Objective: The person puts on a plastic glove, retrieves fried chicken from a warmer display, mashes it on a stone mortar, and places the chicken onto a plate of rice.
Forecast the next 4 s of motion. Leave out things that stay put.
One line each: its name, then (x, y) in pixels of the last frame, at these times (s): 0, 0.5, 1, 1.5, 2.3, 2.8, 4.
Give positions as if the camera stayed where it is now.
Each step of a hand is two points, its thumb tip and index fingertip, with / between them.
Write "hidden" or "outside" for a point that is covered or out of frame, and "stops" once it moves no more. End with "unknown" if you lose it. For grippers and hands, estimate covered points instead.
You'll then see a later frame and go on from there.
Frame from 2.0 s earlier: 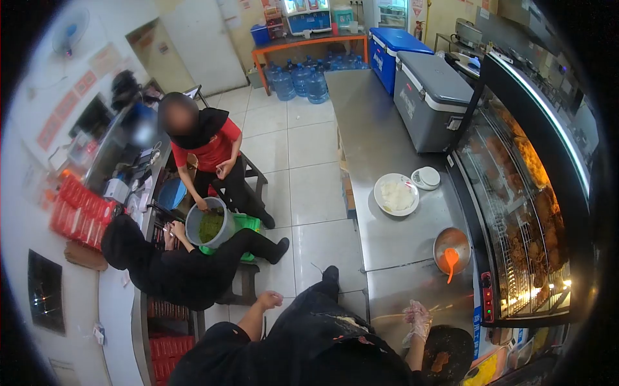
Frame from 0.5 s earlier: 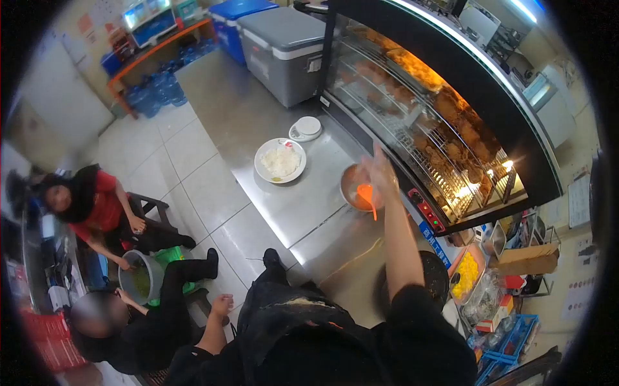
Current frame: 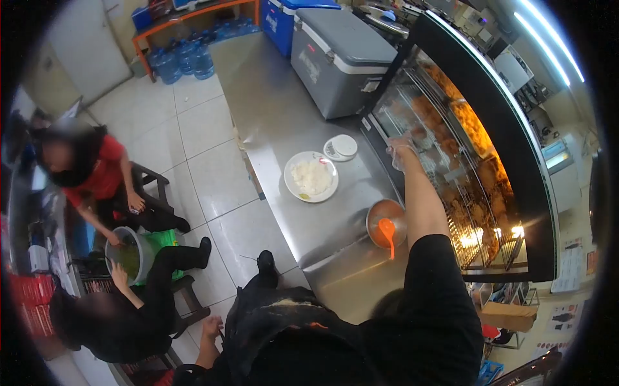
left hand: (220, 317)/(221, 316) (206, 294)/(205, 290) (230, 319)/(230, 319) (292, 246)/(280, 241) (305, 238)/(287, 238) (308, 238)/(290, 239) (312, 240)/(293, 241)
right hand: (389, 141)/(397, 135) (348, 228)/(345, 229) (364, 279)/(362, 283) (432, 288)/(431, 281) (442, 196)/(447, 191) (452, 200)/(453, 193) (449, 227)/(449, 227)

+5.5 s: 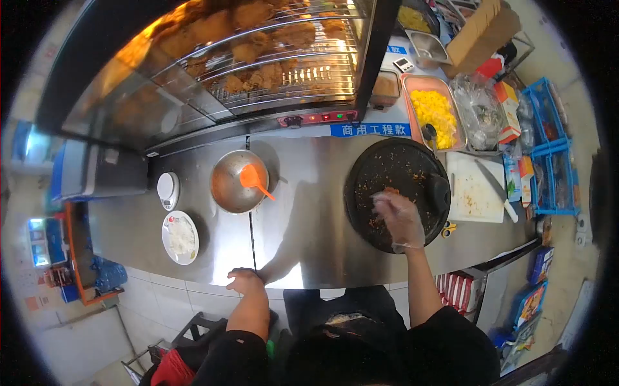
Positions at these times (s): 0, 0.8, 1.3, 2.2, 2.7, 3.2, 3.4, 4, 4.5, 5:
fried chicken piece: (391, 193) (391, 193) (391, 193) (391, 193) (391, 193) (391, 193) (391, 193) (397, 192) (412, 192) (402, 201)
left hand: (229, 274)/(233, 284) (221, 276)/(221, 289) (223, 276)/(224, 288) (222, 276)/(223, 288) (221, 276)/(222, 288) (223, 275)/(223, 286) (227, 274)/(227, 284) (228, 275)/(231, 284) (242, 303)/(254, 300) (260, 298)/(260, 297)
right hand: (379, 205)/(377, 199) (207, 81)/(204, 81) (216, 85)/(219, 80) (228, 80)/(236, 67) (232, 81)/(238, 68) (200, 101)/(199, 95) (274, 189)/(269, 186) (405, 204)/(403, 193) (434, 197)/(419, 190) (437, 206)/(454, 184)

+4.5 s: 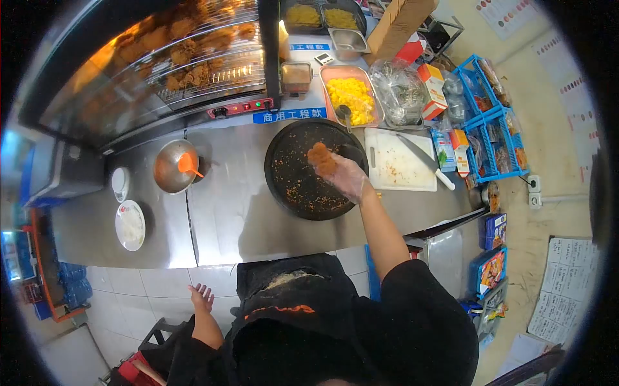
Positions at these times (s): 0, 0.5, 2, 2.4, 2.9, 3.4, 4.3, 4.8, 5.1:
fried chicken piece: (321, 159) (299, 174) stops
black stone pestle: (350, 154) (350, 154) (323, 160) (319, 171) (336, 164) (346, 153) (321, 141) (318, 161) (321, 145)
left hand: (186, 284)/(198, 283) (201, 277)/(202, 278) (213, 289)/(214, 289) (221, 298)/(222, 298) (211, 289)/(211, 289) (213, 294)/(213, 294) (213, 292)/(213, 291) (216, 299)/(215, 296) (215, 297)/(215, 296)
right hand: (332, 154)/(320, 152) (346, 169)/(359, 147) (311, 163)/(324, 146) (310, 177)/(323, 158) (328, 174)/(341, 158) (326, 157)/(340, 155) (297, 150)/(316, 140) (304, 160)/(315, 152) (303, 154)/(313, 147)

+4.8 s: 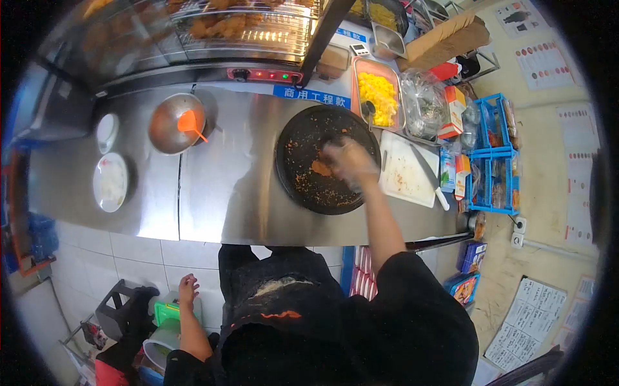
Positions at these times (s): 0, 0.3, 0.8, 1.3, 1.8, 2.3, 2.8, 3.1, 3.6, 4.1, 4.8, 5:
fried chicken piece: (323, 168) (323, 168) (323, 168) (323, 168) (323, 168) (323, 168) (323, 168) (323, 168) (323, 168) (323, 168) (334, 174) (329, 174)
black stone pestle: (332, 152) (344, 138) (336, 152) (328, 160) (341, 162) (342, 166) (354, 161) (354, 161) (333, 150) (342, 143) (362, 146) (362, 146)
right hand: (328, 150)/(338, 143) (341, 147)/(347, 141) (327, 160)/(340, 153) (319, 170)/(334, 158) (337, 170)/(354, 156) (338, 173)/(354, 156) (352, 162)/(365, 154) (351, 161)/(364, 154) (330, 156)/(336, 145) (340, 148)/(350, 135) (310, 180)/(339, 148) (305, 180)/(326, 150)

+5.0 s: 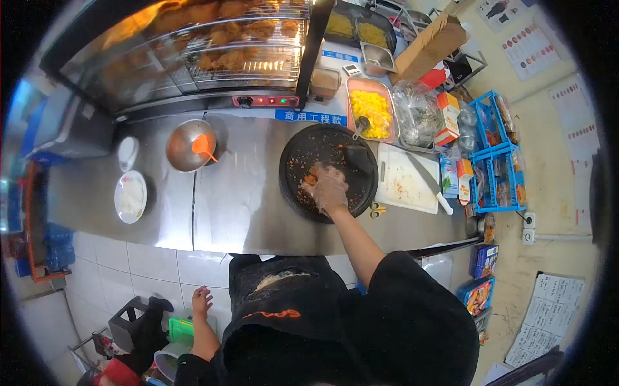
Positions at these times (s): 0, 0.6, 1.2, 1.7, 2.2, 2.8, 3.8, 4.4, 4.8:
fried chicken piece: (315, 177) (315, 183) (136, 195) (115, 195) (120, 194) (126, 192) stops
sliding glass warmer door: (135, 66) (135, 66) (135, 66) (135, 66) (135, 66) (135, 66) (136, 68) (97, 85) (97, 85)
left hand: (206, 287)/(205, 286) (210, 305)/(208, 302) (205, 321)/(207, 321) (125, 283)/(128, 282) (113, 228)/(107, 220) (113, 224)/(112, 219) (123, 69)/(101, 87) (110, 137)/(114, 124) (94, 198)/(87, 202)
right hand: (303, 190)/(321, 162) (316, 190)/(315, 175) (137, 202)/(133, 191) (115, 196)/(109, 183) (111, 186)/(116, 185) (113, 195)/(115, 190) (146, 189)/(151, 193) (144, 155)/(148, 158) (110, 93)/(114, 82)

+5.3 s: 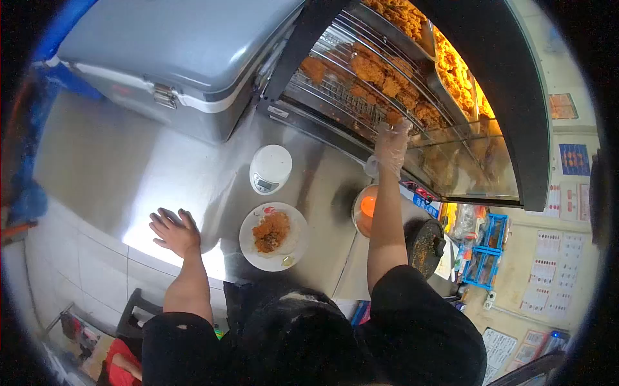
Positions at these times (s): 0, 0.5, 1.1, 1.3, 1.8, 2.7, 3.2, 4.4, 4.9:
small fried chicken piece: (394, 118) (385, 112) (374, 105) stops
right hand: (384, 125)/(394, 123) (372, 102)/(382, 104) (375, 109)/(387, 107) (376, 108)/(390, 103) (373, 111)/(388, 105) (378, 113)/(385, 110) (377, 113)/(382, 112) (382, 117)/(385, 107) (332, 221)/(334, 209)

